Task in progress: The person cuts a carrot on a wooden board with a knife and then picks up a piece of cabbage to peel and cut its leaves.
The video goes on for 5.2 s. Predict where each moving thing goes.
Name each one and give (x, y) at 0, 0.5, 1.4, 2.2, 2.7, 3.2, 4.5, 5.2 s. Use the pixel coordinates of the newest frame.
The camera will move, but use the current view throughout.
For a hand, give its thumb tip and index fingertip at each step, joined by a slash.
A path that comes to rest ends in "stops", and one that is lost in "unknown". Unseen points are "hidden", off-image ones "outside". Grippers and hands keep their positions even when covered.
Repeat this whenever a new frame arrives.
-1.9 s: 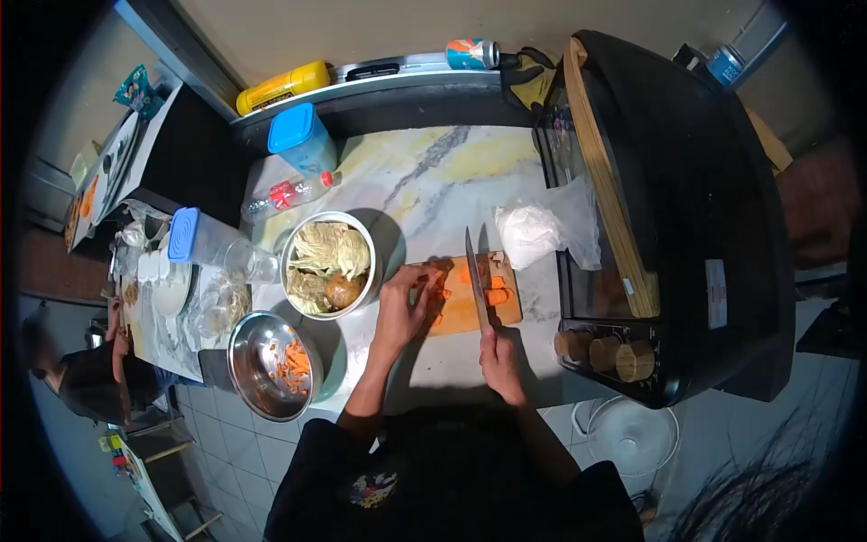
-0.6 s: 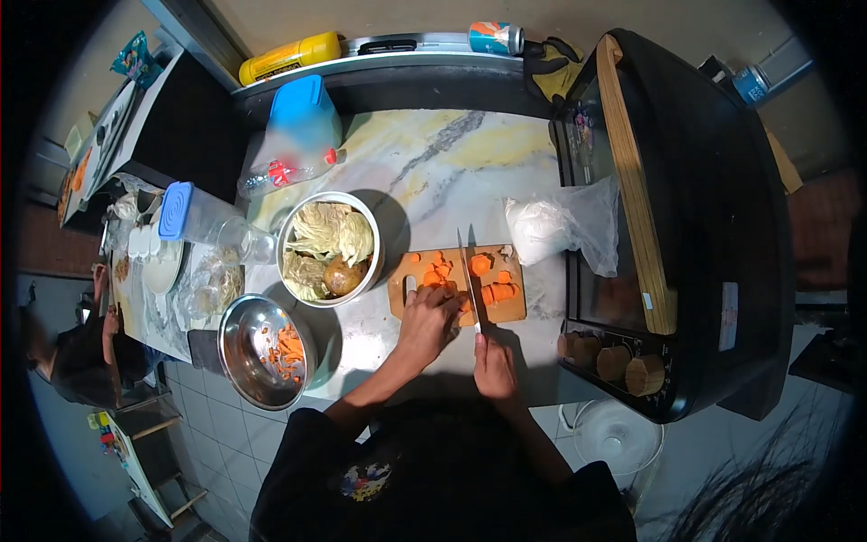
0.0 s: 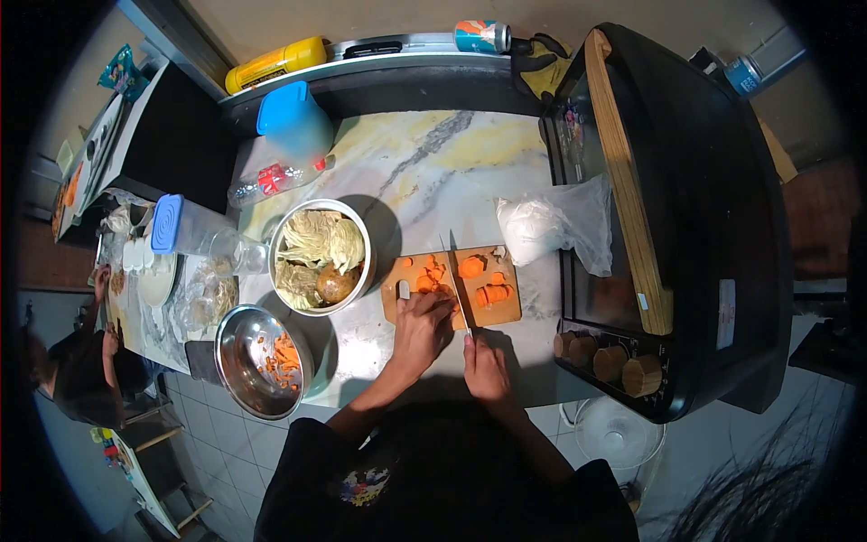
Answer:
small carrot piece: (454, 308) (456, 317) hidden (431, 315) (431, 315) (431, 315) hidden (452, 303)
left hand: (450, 316)/(454, 303) (451, 317)/(454, 307) (452, 296)/(455, 279) (453, 221)/(469, 189) (457, 219)/(474, 190) (460, 216)/(476, 186) (462, 225)/(464, 200) (449, 318)/(452, 299)
right hand: (465, 340)/(467, 347) (463, 341)/(468, 344) (462, 338)/(476, 335) (460, 341)/(477, 332) (462, 340)/(477, 326) (463, 338)/(474, 331) stops

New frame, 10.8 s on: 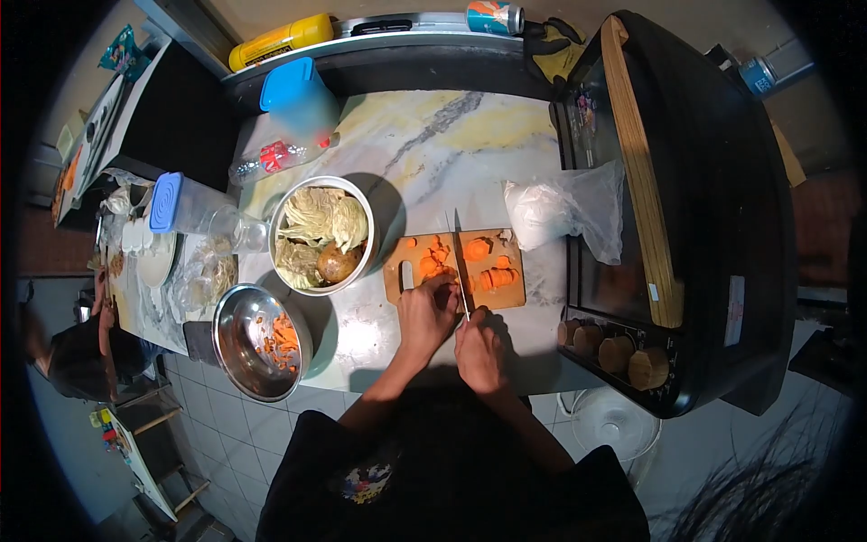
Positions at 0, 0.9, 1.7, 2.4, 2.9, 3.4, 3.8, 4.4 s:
kitchen knife: (461, 270) (467, 273) (475, 279) (485, 264) (481, 266) (467, 272) stops
small carrot piece: (454, 289) (460, 286) (468, 290) (462, 289) (458, 288) (439, 287) (430, 286) hidden
left hand: (453, 291)/(449, 278) (454, 292)/(451, 278) (460, 301)/(459, 282) (471, 295)/(467, 276) (458, 296)/(451, 273) (437, 303)/(436, 277) (428, 288)/(441, 276) (410, 284)/(427, 283)
right hand: (461, 324)/(476, 320) (471, 325)/(480, 322) (482, 326)/(490, 325) (491, 322)/(498, 319) (488, 326)/(494, 325) (478, 330)/(482, 327) (473, 325)/(478, 321) (472, 324)/(478, 320)

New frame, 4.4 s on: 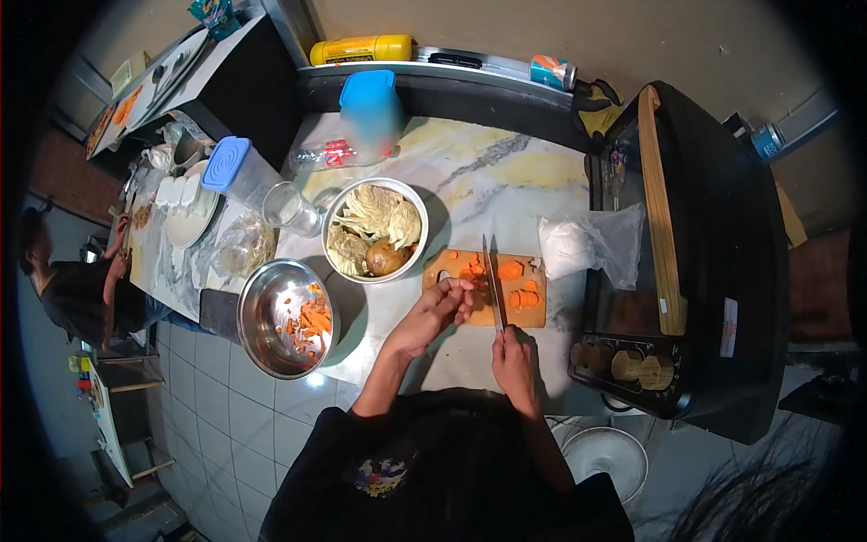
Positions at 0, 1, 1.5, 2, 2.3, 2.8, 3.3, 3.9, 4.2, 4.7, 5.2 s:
small carrot piece: hidden (368, 251) (379, 244) (377, 243) (387, 245) hidden hidden (411, 247) stops
left hand: (455, 285)/(469, 288) (377, 253)/(370, 232) (363, 235)/(373, 225) (367, 235)/(371, 223) (395, 240)/(394, 231) (409, 251)/(409, 241) (414, 251)/(409, 235) (395, 241)/(393, 228) (399, 252)/(397, 232) (408, 234)/(389, 207) (418, 234)/(399, 207)

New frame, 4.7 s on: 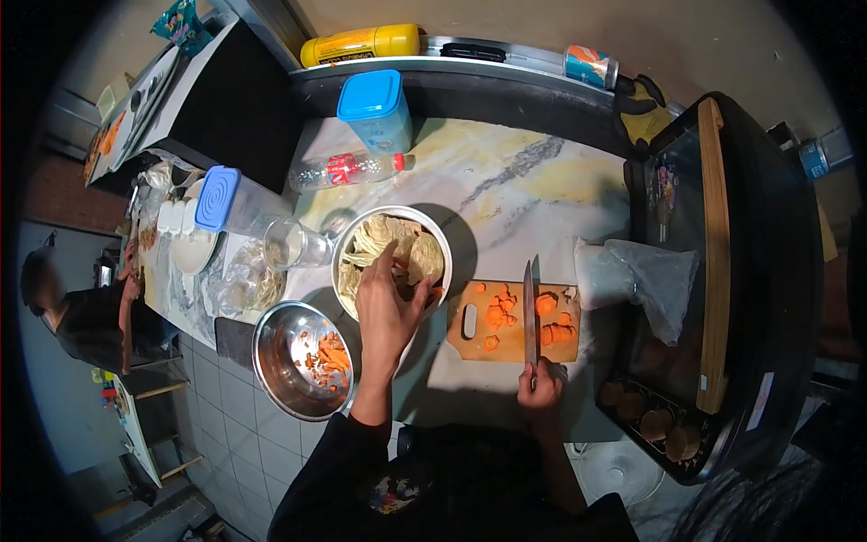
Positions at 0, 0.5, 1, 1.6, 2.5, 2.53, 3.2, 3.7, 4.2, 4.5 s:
pale cabbage leaf: (425, 256) (426, 260) (395, 244) (395, 267) (426, 312) (430, 314) (483, 337) (474, 343) (509, 353) (514, 358)
left hand: (428, 278)/(404, 247) (440, 276)/(416, 246) (396, 259)/(375, 225) (348, 277)/(372, 252) (398, 305)/(431, 294) (405, 309)/(437, 297) (465, 324)/(494, 333) (451, 323)/(496, 330) (517, 381)/(516, 335) (508, 382)/(510, 338)
right hand: (525, 368)/(530, 371) (524, 367)/(530, 368) (523, 367)/(529, 364) (519, 370)/(526, 369) (521, 365)/(525, 367) (521, 365)/(525, 366) (524, 365)/(534, 370) (526, 368)/(551, 360) (523, 372)/(526, 370) (528, 364)/(535, 363)

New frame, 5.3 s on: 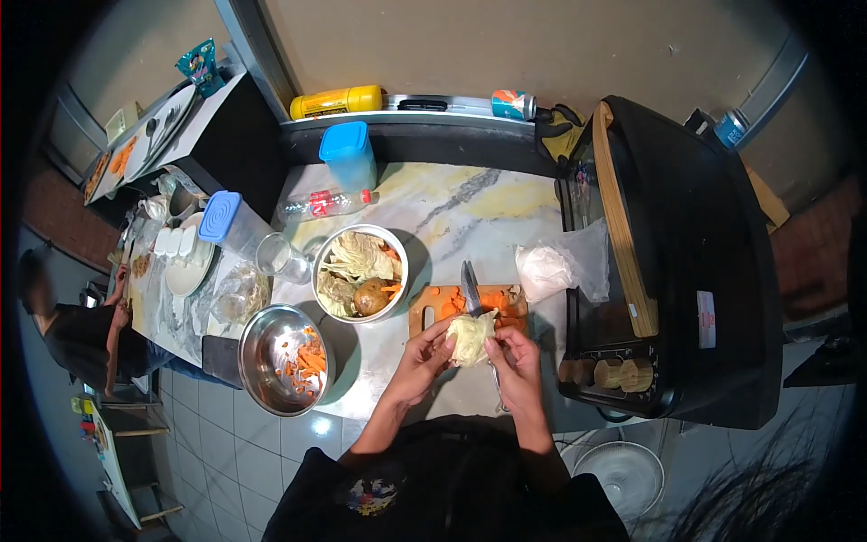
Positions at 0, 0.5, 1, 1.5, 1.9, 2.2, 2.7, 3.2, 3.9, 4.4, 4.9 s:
left hand: (456, 340)/(463, 318) (461, 347)/(471, 323) (456, 355)/(472, 334) (471, 379)/(482, 336) (470, 376)/(483, 335) (468, 369)/(475, 334) (455, 343)/(465, 324) (450, 339)/(465, 331) (462, 342)/(474, 336) (468, 341)/(467, 333) (478, 344)/(466, 330)
right hand: (483, 344)/(487, 338) (483, 339)/(486, 338) (482, 347)/(489, 323) (465, 358)/(483, 327) (465, 361)/(482, 327) (468, 352)/(478, 322) (456, 350)/(472, 322) (444, 364)/(465, 317) (447, 367)/(465, 316) (458, 362)/(471, 317) (465, 362)/(478, 320)

